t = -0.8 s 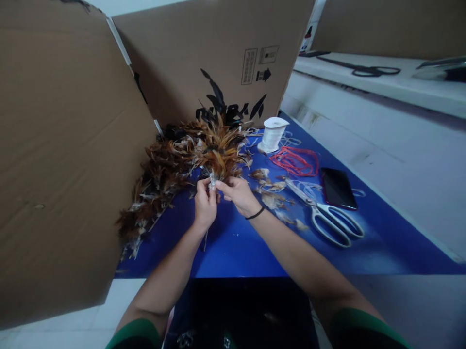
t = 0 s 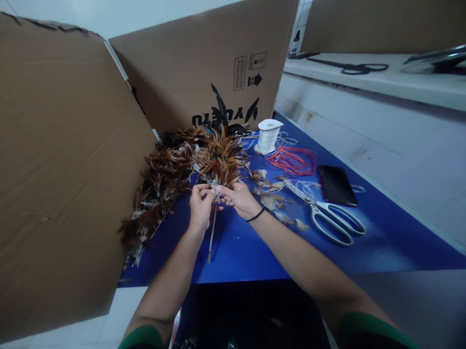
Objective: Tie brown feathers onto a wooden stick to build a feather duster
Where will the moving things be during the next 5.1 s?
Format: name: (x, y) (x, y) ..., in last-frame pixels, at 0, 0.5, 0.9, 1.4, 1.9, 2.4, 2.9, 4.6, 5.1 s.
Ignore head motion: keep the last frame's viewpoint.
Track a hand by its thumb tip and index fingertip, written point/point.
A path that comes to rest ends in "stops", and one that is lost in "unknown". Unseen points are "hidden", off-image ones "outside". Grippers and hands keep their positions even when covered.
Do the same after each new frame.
brown feather duster on a wooden stick: (218, 169) (220, 169) (218, 170) (219, 169) (198, 168) (198, 168) (201, 169) (212, 165) (216, 168)
small brown feather tuft: hidden hidden hidden hidden (233, 189) (232, 186) (210, 183) hidden hidden
left hand: (215, 189)/(209, 187) (215, 185)/(220, 193) (216, 186)/(221, 199) (217, 187)/(220, 200) (198, 181)/(205, 191) (198, 181)/(205, 191) (203, 183)/(210, 194) (213, 189)/(216, 198) (215, 189)/(223, 197)
right hand: (216, 187)/(221, 191) (216, 190)/(221, 196) (216, 193)/(219, 196) (215, 192)/(221, 198) (235, 189)/(238, 191) (237, 193)/(240, 194) (209, 186)/(211, 186) (200, 175)/(201, 175) (209, 175)/(207, 179)

